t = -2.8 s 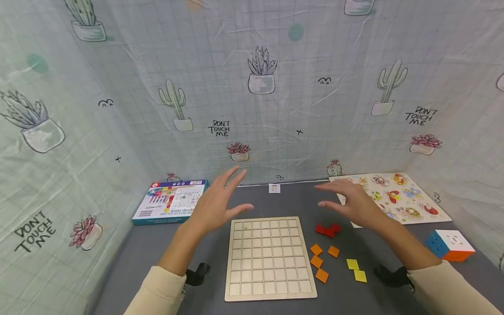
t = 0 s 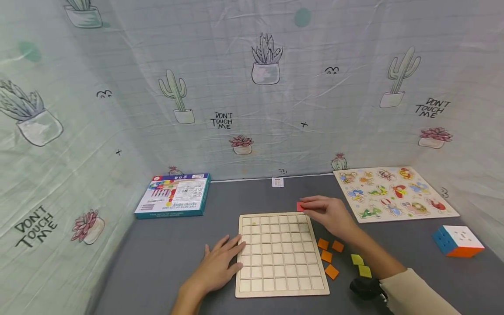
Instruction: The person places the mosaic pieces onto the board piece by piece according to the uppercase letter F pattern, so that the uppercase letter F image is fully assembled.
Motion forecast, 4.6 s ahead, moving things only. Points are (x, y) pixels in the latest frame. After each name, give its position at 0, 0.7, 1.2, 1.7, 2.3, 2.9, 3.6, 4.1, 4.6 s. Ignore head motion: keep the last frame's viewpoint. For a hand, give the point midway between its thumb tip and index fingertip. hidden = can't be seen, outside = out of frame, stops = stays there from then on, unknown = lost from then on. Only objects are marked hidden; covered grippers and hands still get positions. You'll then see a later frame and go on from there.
red square tile: (300, 207) (268, 220) (264, 228) stops
right hand: (301, 209) (268, 223) (262, 230) (263, 232) (264, 232) (263, 233) (320, 208) (340, 228) (340, 226)

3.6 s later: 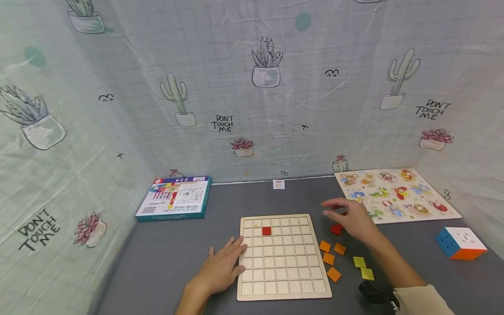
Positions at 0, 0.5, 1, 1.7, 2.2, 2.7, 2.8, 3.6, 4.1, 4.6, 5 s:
red square tile: (341, 224) (341, 224) (341, 223) (341, 225) (338, 217) (306, 210) (301, 213) (277, 230) stops
right hand: (321, 210) (341, 230) (341, 228) (342, 228) (339, 218) (307, 212) (302, 215) (277, 230) stops

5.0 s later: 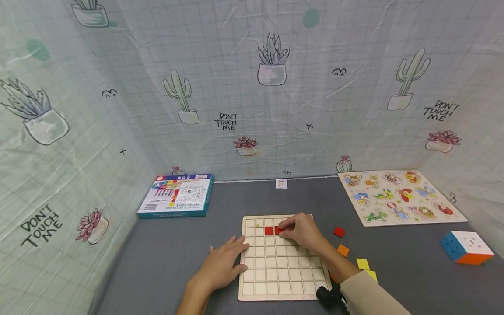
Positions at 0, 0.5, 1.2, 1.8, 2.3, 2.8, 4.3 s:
red square tile: (339, 232) (339, 232) (339, 232) (338, 232) (338, 231) (337, 231) (321, 218)
right hand: (278, 233) (277, 232) (279, 232) (324, 226) (336, 235) (336, 235) (320, 218)

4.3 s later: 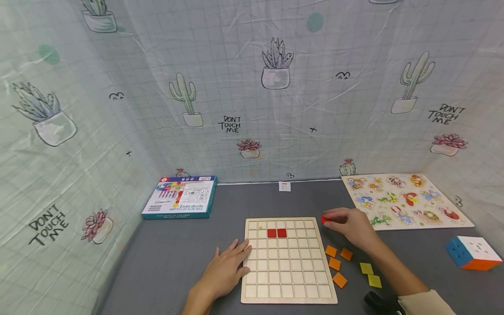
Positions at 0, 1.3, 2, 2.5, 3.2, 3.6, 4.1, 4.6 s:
red square tile: (324, 220) (290, 233) stops
right hand: (323, 221) (289, 234) (291, 234) (315, 221) (341, 253) (344, 258) (346, 254) (345, 249)

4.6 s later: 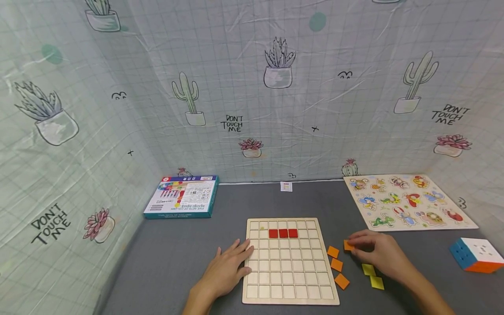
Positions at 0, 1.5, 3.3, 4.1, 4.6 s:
orange square tile: (348, 246) (295, 242) (273, 243) stops
right hand: (347, 250) (292, 243) (271, 246) (272, 247) (284, 241)

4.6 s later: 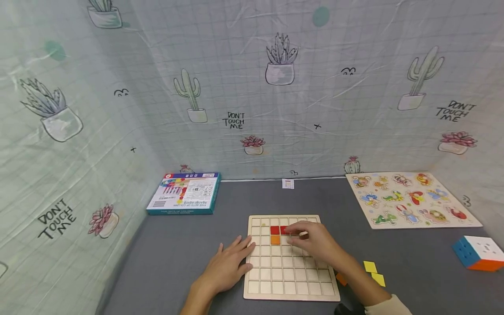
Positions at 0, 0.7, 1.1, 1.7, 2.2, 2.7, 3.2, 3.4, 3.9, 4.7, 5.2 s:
orange square tile: (334, 249) (334, 249) (335, 250) (337, 250) (335, 241) (323, 234) (312, 231) (306, 232) (294, 244) (275, 250) (274, 250)
right hand: (285, 238) (333, 248) (333, 254) (335, 252) (335, 244) (322, 239) (311, 236) (306, 238) (293, 249) (274, 253) (273, 254)

